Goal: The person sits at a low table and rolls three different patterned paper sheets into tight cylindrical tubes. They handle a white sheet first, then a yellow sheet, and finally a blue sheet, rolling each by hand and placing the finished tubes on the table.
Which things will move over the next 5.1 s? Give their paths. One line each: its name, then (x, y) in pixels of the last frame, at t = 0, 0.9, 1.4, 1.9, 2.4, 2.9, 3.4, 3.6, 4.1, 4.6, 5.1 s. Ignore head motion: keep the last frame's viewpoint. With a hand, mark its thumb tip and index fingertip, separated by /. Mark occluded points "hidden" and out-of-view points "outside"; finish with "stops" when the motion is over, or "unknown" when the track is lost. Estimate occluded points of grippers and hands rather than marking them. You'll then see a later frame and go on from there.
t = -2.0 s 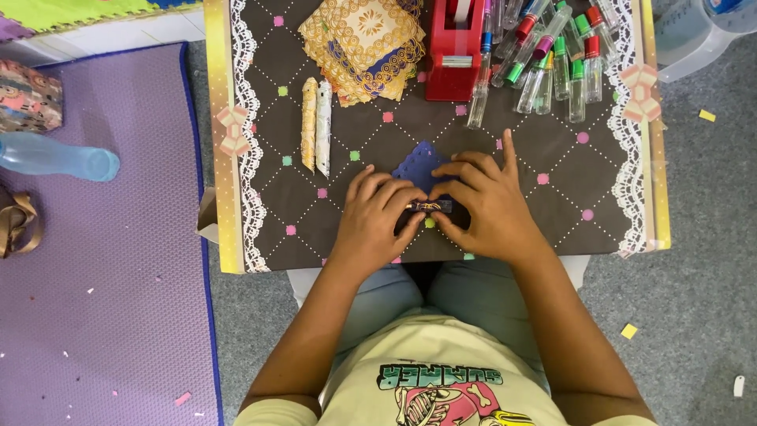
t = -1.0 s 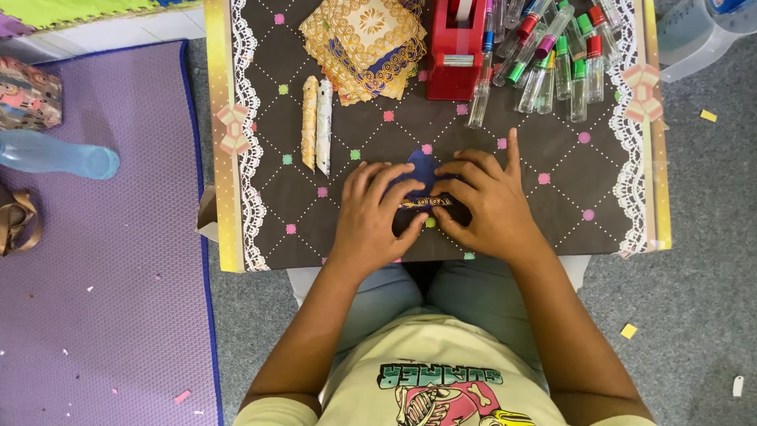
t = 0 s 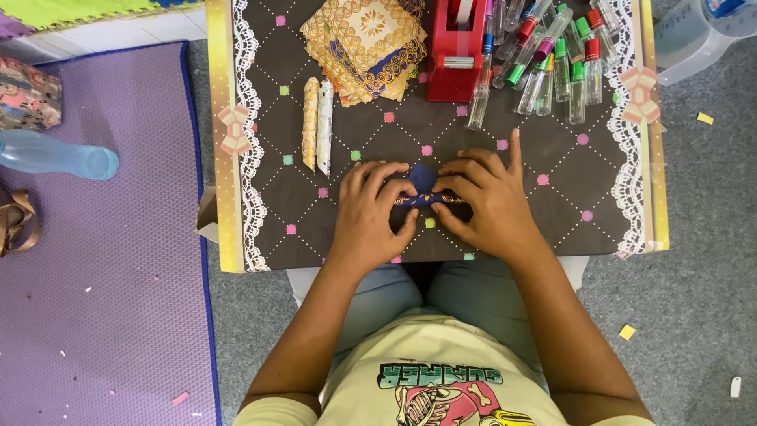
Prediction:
right hand: (432, 200)/(438, 191) (432, 207)/(432, 187) (431, 203)/(428, 197) (433, 194)/(434, 195) (441, 176)/(453, 170) (477, 19)/(459, 50) (467, 45)/(468, 76) (458, 80)/(459, 91) (450, 117)/(460, 114) (438, 208)/(434, 185) (437, 211)/(436, 198)

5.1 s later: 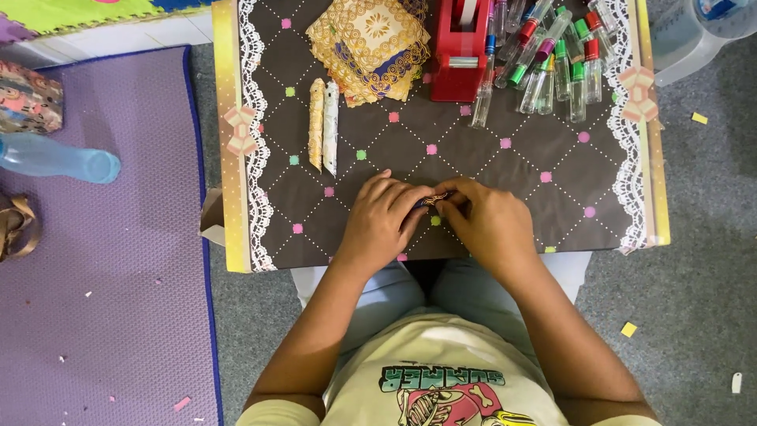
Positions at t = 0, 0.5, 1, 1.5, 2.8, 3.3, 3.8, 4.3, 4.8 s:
blue paper sheet with gold pattern: (432, 199) (428, 187) (430, 191) (413, 182) (416, 179) (419, 183) (425, 189) (443, 181) (437, 177)
left hand: (428, 204)/(430, 194) (428, 198)/(427, 186) (424, 200)/(420, 172) (413, 196)/(408, 167) (421, 195)/(417, 165) (421, 197)/(420, 168) (425, 212)/(442, 173) (438, 217)/(431, 163) (425, 199)/(425, 164)
right hand: (443, 208)/(442, 196) (439, 203)/(450, 179) (439, 199)/(452, 183) (461, 187)/(468, 166) (428, 192)/(436, 185) (431, 190)/(437, 187) (423, 211)/(442, 172) (422, 202)/(447, 194) (462, 177)/(474, 134)

